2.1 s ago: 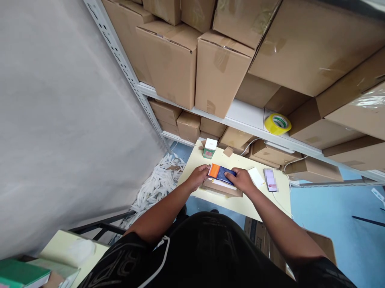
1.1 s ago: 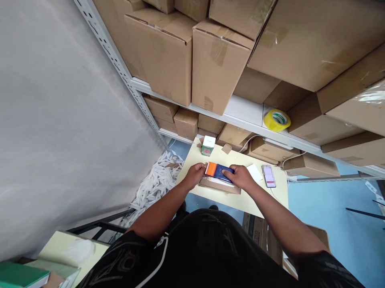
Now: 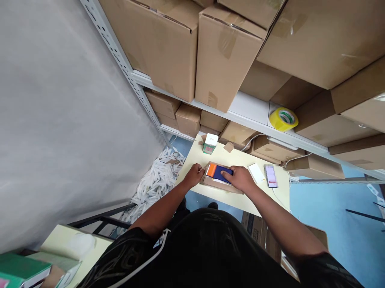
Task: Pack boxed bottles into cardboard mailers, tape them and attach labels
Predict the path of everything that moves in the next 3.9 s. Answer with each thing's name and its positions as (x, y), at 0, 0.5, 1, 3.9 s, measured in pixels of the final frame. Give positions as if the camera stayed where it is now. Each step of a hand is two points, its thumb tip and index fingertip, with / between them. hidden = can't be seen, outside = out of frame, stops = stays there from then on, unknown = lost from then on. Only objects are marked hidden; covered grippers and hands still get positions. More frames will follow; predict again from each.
brown cardboard mailer box: (221, 183) (222, 185) (224, 186) (227, 178)
blue and orange tape dispenser: (220, 172) (218, 174) (220, 175) (258, 192)
left hand: (204, 170)/(203, 170) (213, 185)/(216, 164) (214, 190)/(216, 166) unknown
right hand: (222, 172)/(229, 177) (221, 173)/(228, 177) (222, 175)/(229, 178) (253, 181)/(242, 182)

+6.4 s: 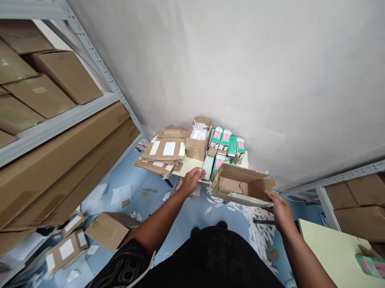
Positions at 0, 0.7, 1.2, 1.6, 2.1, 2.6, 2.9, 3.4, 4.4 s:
brown cardboard mailer box: (242, 186) (223, 161) (217, 157) (212, 151) (206, 149) (213, 148) (239, 162) (316, 242) (384, 287)
green and white boxed bottle: (371, 266) (371, 266) (371, 266) (371, 266) (371, 266) (371, 266) (371, 266) (371, 266) (381, 253)
wad of white packing paper: hidden (199, 128) (199, 131) (198, 125) (201, 130) (209, 149) (231, 158) (307, 234) (375, 272)
left hand: (202, 169)/(205, 173) (195, 134)/(194, 131) (204, 125)/(203, 122) (197, 119)/(198, 120) (196, 124)/(199, 127) (204, 141)/(211, 139) (223, 148)/(229, 139) (297, 215)/(299, 208) outside
right hand: (268, 194)/(264, 193) (243, 159)/(240, 160) (234, 161)/(232, 163) (228, 153)/(227, 155) (225, 150)/(223, 152) (232, 159)/(230, 162) (259, 184)/(254, 186) (347, 287)/(332, 275) outside

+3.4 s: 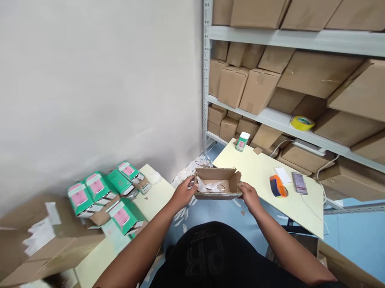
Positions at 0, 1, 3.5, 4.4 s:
brown cardboard mailer box: (217, 183) (249, 155) (251, 155) (177, 200)
green and white boxed bottle: (242, 142) (242, 137) (244, 163) (182, 198)
wad of white packing paper: (211, 186) (244, 153) hidden hidden
left hand: (197, 185)/(197, 176) (246, 133)/(241, 129) (237, 155)/(234, 153) (152, 236)/(152, 219)
right hand: (239, 185)/(235, 186) (264, 161)/(262, 162) (265, 162)/(264, 163) (197, 187)/(196, 184)

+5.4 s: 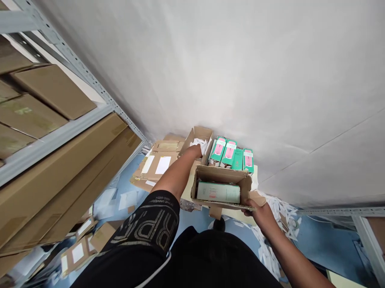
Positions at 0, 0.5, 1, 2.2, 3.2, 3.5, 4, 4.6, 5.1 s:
brown cardboard mailer box: (221, 189) (212, 184) (188, 186) outside outside outside outside outside outside
green and white boxed bottle: (218, 192) (212, 188) (197, 188) outside outside outside hidden hidden hidden
small piece of white packing paper: (199, 146) (198, 147) (173, 182) hidden hidden hidden hidden hidden hidden
left hand: (202, 158)/(200, 149) (196, 150)/(197, 146) (175, 184)/(182, 178) outside outside outside outside outside outside
right hand: (245, 200)/(244, 201) (232, 198)/(233, 198) (211, 201)/(212, 203) outside outside outside outside outside outside

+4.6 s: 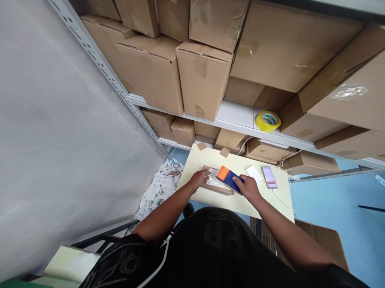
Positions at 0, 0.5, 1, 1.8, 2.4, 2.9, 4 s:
blue and orange tape dispenser: (230, 178) (214, 176) (218, 178) (232, 178) (246, 193) (250, 189) (248, 187)
right hand: (234, 177)/(240, 187) (217, 175)/(224, 182) (219, 176)/(226, 182) (233, 177)/(240, 183) (242, 186)/(249, 192) (248, 193)/(250, 195) (243, 192)/(246, 188)

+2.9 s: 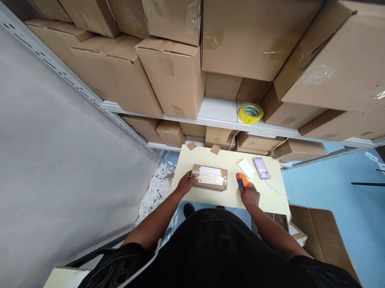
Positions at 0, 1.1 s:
left hand: (195, 174)/(195, 171) (193, 188)/(193, 177)
right hand: (242, 188)/(244, 189) (236, 187)/(239, 183)

